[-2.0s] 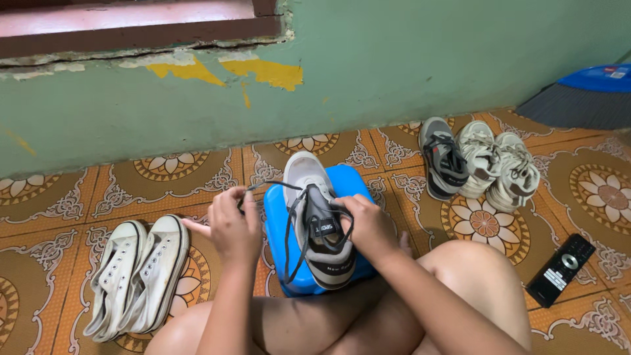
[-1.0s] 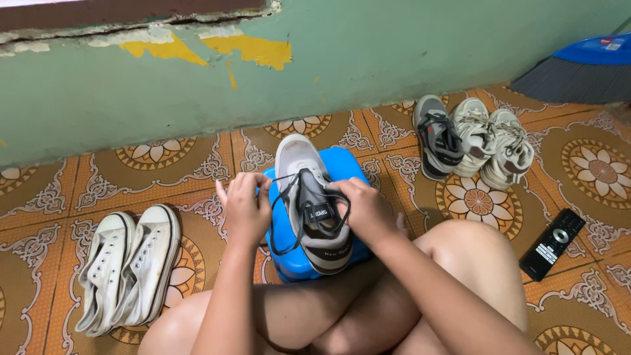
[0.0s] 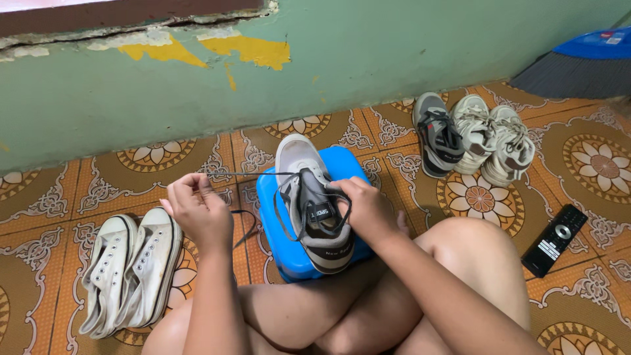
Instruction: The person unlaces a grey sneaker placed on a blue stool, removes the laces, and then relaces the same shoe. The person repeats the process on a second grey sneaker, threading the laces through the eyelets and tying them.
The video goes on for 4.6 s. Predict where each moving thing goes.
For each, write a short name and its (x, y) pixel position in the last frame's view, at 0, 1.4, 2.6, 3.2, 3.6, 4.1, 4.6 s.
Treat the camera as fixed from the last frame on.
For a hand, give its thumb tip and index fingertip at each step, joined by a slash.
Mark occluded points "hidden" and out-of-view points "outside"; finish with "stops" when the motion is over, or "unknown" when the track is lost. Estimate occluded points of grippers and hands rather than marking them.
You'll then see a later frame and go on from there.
dark grey shoelace: (251, 175) (284, 175) (289, 186) (289, 180) (283, 176) (274, 175) (290, 188)
left hand: (203, 177)/(202, 181) (269, 178)/(266, 178) (283, 188)/(280, 165) (272, 185)/(275, 183) (263, 183)/(263, 182) (252, 180)/(250, 179) (285, 188)/(276, 163)

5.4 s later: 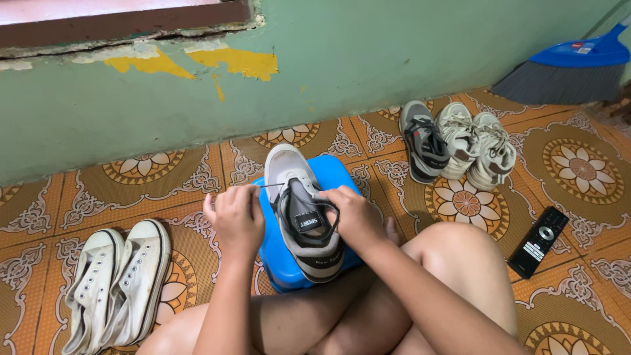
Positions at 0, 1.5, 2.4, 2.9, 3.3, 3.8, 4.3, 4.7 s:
dark grey shoelace: (271, 185) (279, 189) (267, 188) (255, 186) (251, 186) (234, 186) (230, 236) (228, 243)
left hand: (255, 191)/(255, 190) (276, 194)/(273, 187) (256, 196)/(255, 193) (238, 190)/(234, 192) (229, 194)/(226, 190) (201, 192)/(199, 193) (278, 196)/(278, 172) (272, 195)/(269, 193)

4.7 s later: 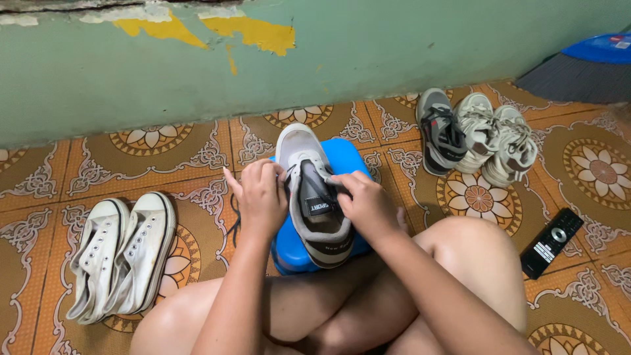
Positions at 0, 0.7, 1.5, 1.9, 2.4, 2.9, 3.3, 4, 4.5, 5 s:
dark grey shoelace: (235, 222) (280, 171) (278, 177) (268, 174) (252, 173) (281, 173) (279, 175) (243, 183) (260, 183) (130, 240)
left hand: (282, 176)/(279, 174) (273, 174)/(258, 155) (278, 176)/(273, 175) (264, 172)/(261, 175) (239, 167)/(237, 173) (285, 174)/(277, 154) (283, 177)/(281, 176) (242, 169)/(239, 168) (254, 190)/(251, 186) outside
right hand: (342, 194)/(334, 179) (339, 196)/(330, 181) (340, 195)/(331, 180) (340, 194)/(332, 180) (340, 194)/(332, 179) (340, 194)/(332, 179) (341, 193)/(333, 178) (341, 194)/(333, 180) (307, 181)/(306, 162) (76, 306)/(62, 301)

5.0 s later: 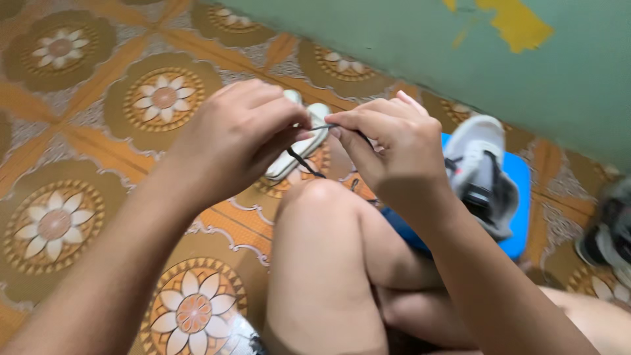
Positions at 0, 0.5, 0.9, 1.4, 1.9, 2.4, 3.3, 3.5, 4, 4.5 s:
dark grey shoelace: (317, 129) (181, 171) (162, 255) (184, 242) (184, 242) (184, 242) (184, 242) (184, 242) hidden hidden
left hand: (298, 137)/(296, 125) outside (19, 292)/(7, 272) (89, 301)/(97, 260) (87, 297)/(66, 275) (140, 263)/(122, 238) (352, 216)/(354, 180) (403, 217)/(407, 172) (448, 209)/(445, 174) (419, 200)/(406, 172)
right hand: (340, 131)/(336, 122) (277, 127)/(271, 112) (226, 198)/(219, 186) (173, 253)/(149, 211) (182, 255)/(163, 227) (208, 245)/(195, 214) (385, 234)/(389, 200) (444, 236)/(450, 205) (513, 220)/(542, 200) (467, 215)/(487, 198)

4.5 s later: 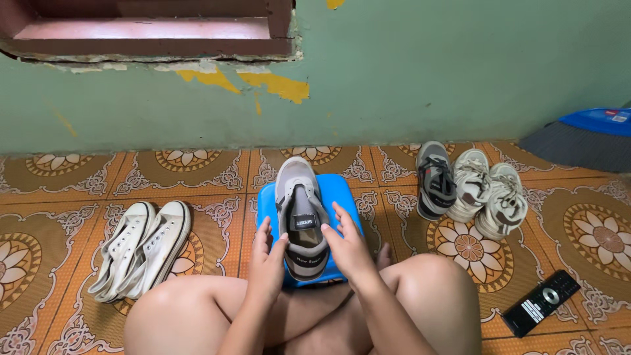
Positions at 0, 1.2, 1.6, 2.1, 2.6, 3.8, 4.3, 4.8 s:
grey sneaker: (302, 217) (236, 182) (208, 168) (215, 179) (215, 183) (210, 179) stops
left hand: (285, 236)/(268, 217) (227, 215)/(221, 189) (196, 190)/(195, 171) (199, 196)/(198, 184) (200, 195)/(198, 182) (196, 183)/(190, 166) (256, 196)/(254, 178) (352, 188)/(354, 167)
right hand: (325, 227)/(335, 205) (255, 211)/(255, 181) (218, 186)/(223, 169) (218, 194)/(220, 187) (216, 193)/(219, 187) (235, 188)/(239, 167) (298, 191)/(301, 169) (403, 171)/(412, 152)

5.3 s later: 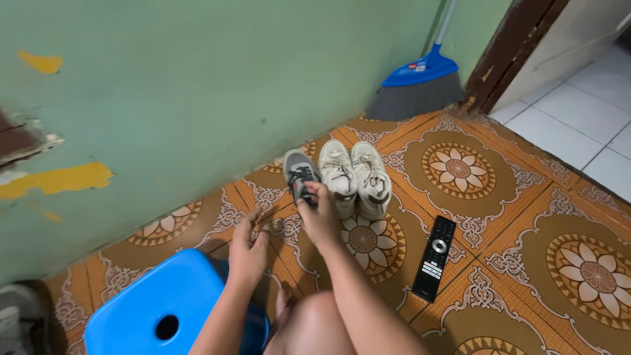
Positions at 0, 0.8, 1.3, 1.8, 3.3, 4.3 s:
grey sneaker: (301, 177) (309, 187) (302, 189) (283, 168) (147, 306) (140, 316)
left hand: (265, 229)/(258, 209) (298, 210)/(291, 205) (298, 222)/(299, 213) (277, 210)/(274, 199) (130, 353)/(136, 336) (103, 331)/(96, 310)
right hand: (300, 203)/(307, 187) (320, 205)/(323, 209) (320, 216)/(326, 212) (302, 209)/(307, 196) (156, 348)/(168, 317) (152, 309)/(151, 294)

